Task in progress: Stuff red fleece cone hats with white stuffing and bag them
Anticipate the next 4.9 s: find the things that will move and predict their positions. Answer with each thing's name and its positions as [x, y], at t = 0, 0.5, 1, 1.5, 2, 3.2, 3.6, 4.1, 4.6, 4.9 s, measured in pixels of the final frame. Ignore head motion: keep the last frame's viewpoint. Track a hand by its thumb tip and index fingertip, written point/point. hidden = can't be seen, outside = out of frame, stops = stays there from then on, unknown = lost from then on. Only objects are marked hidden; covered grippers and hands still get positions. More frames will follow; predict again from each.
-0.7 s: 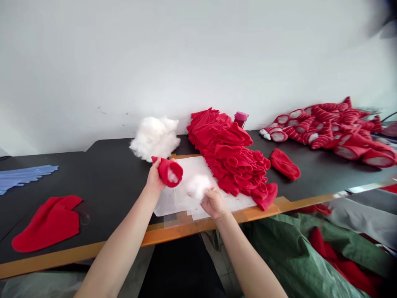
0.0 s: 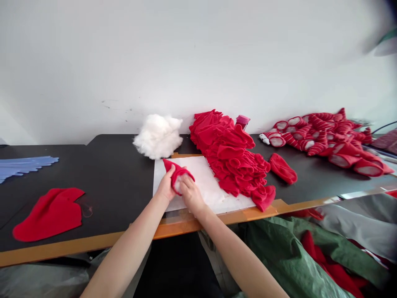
red fleece cone hat: [179, 175] [179, 175] [184, 175] [182, 172] [187, 175] [187, 172] [188, 173] [193, 176] [192, 174] [198, 170]
handful of white stuffing: [180, 183] [188, 181] [185, 187] [185, 180] [188, 183] [186, 178] [187, 181] [191, 185] [190, 185] [196, 181]
left hand: [175, 164]/[182, 170] [173, 165]/[181, 169] [180, 167]/[186, 171] [181, 177]/[179, 172] [183, 181]/[182, 177] [184, 178]/[182, 171] [181, 177]/[178, 170] [178, 181]/[181, 178] [181, 181]/[179, 176] [188, 181]/[183, 178]
right hand: [177, 188]/[168, 185] [191, 187]/[183, 179] [188, 189]/[184, 175] [187, 184]/[184, 171] [197, 180]/[196, 174] [192, 182]/[190, 174] [196, 180]/[194, 176] [202, 181]/[199, 174] [201, 181]/[197, 171] [210, 176]/[207, 168]

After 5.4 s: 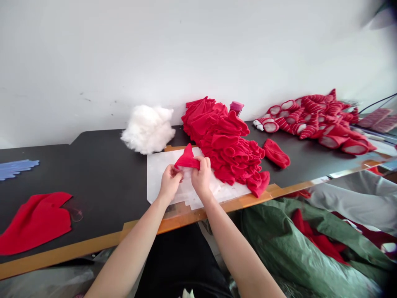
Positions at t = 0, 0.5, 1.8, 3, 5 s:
red fleece cone hat: [187, 160] [181, 164] [177, 167] [184, 166] [177, 172]
handful of white stuffing: [187, 172] [179, 168] [184, 176] [186, 178] hidden
left hand: [182, 172]/[176, 170] [176, 173]/[171, 167] [176, 176]/[180, 178] [174, 176]/[175, 167] [183, 169]/[186, 169]
right hand: [197, 171]/[193, 160] [191, 167]/[191, 161] [183, 174]/[184, 174] [193, 173]/[190, 167] [179, 188]/[169, 185]

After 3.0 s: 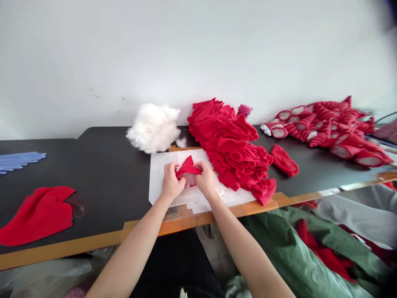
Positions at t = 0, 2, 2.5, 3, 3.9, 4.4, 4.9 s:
red fleece cone hat: [188, 168] [181, 173] [181, 175] [177, 174] [181, 174] [181, 173] [176, 169]
left hand: [178, 177]/[179, 168] [188, 171]/[190, 171] [172, 159]/[179, 161] [167, 160]/[179, 162] [176, 161]/[181, 166] [175, 161]/[180, 168] [171, 161]/[176, 165]
right hand: [197, 175]/[194, 169] [182, 190]/[173, 186] [182, 189]/[178, 171] [179, 187]/[172, 171] [184, 193]/[176, 177] [184, 185]/[178, 179] [180, 185]/[171, 180]

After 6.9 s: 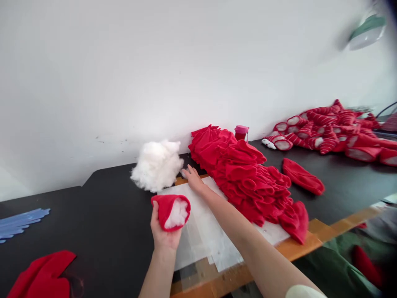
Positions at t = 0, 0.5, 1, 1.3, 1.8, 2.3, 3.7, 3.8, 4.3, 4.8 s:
red fleece cone hat: [171, 211] [175, 209] [185, 202] [188, 212] [190, 212] [192, 212] [193, 213] [196, 215] [189, 215] [187, 212]
handful of white stuffing: [177, 214] [185, 213] hidden hidden hidden hidden hidden hidden hidden hidden
small tuft of white stuffing: [184, 173] [199, 212] hidden hidden hidden hidden hidden hidden hidden hidden
left hand: [158, 203]/[167, 198] [160, 198]/[171, 198] [188, 205]/[192, 199] [183, 203]/[189, 204] [186, 202]/[188, 203] [192, 206]/[193, 203] [197, 212]/[193, 204] [198, 215]/[197, 204] [185, 203]/[186, 201] [185, 203]/[186, 200]
right hand: [190, 179]/[182, 173] [206, 211]/[197, 208] [190, 219]/[179, 213] [205, 236]/[189, 233] [191, 232]/[181, 228] [193, 222]/[182, 213] [203, 219]/[200, 206] [201, 218]/[201, 206] [200, 220]/[197, 210] [200, 220]/[192, 209]

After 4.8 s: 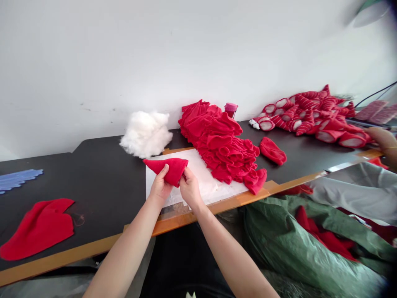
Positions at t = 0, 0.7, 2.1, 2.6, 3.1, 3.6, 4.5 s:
red fleece cone hat: [169, 170] [184, 163] [190, 169] [175, 173] stops
left hand: [168, 164]/[170, 162] [186, 176]/[177, 166] [180, 172]/[179, 165] [174, 167]/[170, 163] [172, 166]/[172, 164] [176, 168]/[174, 164] [178, 168]/[180, 166]
right hand: [179, 175]/[173, 167] [192, 174]/[195, 166] [200, 176]/[197, 169] [187, 174]/[186, 167] [185, 173]/[183, 166] [182, 178]/[180, 168] [184, 174]/[183, 175]

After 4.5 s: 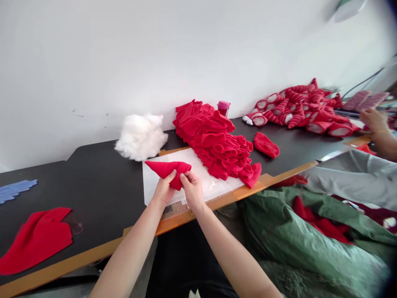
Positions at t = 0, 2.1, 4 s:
red bottle with pink lid: [223, 109] [223, 109] [271, 97]
left hand: [174, 168]/[176, 166] [189, 174]/[187, 175] [198, 190]/[198, 192]
right hand: [180, 173]/[179, 174] [284, 222]/[273, 220] [260, 100]/[272, 89]

